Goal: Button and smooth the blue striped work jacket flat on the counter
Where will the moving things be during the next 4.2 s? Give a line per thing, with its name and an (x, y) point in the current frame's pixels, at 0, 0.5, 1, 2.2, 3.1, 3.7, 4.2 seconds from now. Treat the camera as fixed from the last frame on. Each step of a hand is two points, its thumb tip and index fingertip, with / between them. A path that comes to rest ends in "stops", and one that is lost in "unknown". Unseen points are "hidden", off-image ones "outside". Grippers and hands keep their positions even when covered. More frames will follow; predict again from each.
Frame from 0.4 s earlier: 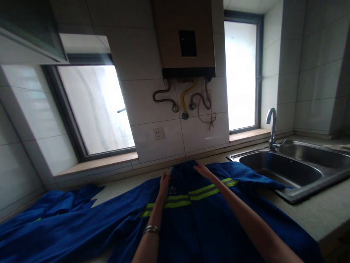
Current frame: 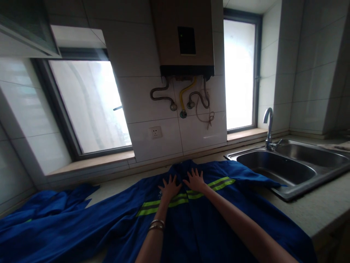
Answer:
left hand: (182, 183)/(176, 175) (181, 182)/(175, 175) (177, 179)/(174, 177) (170, 171)/(167, 171) (170, 159)/(167, 158) (179, 168)/(175, 164) (183, 178)/(178, 173)
right hand: (185, 179)/(189, 172) (204, 168)/(206, 165) (190, 166)/(188, 162) (194, 161)/(194, 159) (198, 155)/(195, 153) (191, 158)/(192, 157) (191, 172)/(197, 164)

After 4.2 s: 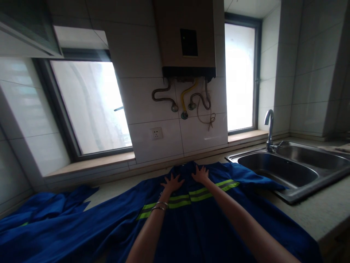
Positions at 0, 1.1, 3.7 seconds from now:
blue work jacket with yellow-green stripes: (192, 216) (192, 216) (202, 258)
left hand: (184, 180)/(180, 175) (179, 179)/(175, 175) (146, 158)/(142, 159)
right hand: (192, 174)/(198, 166) (186, 178)/(191, 171) (252, 214)/(237, 200)

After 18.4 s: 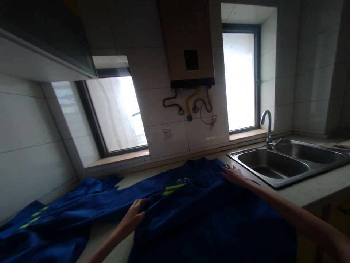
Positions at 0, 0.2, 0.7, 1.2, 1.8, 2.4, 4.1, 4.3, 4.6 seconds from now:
left hand: (147, 211)/(152, 199) (160, 210)/(161, 201) (158, 214)/(156, 202) (147, 211)/(141, 217) (147, 217)/(147, 212) (142, 241)/(157, 228) unknown
right hand: (222, 173)/(222, 167) (212, 174)/(215, 169) (211, 169)/(212, 168) (219, 167)/(219, 167) (221, 166)/(221, 165) unknown

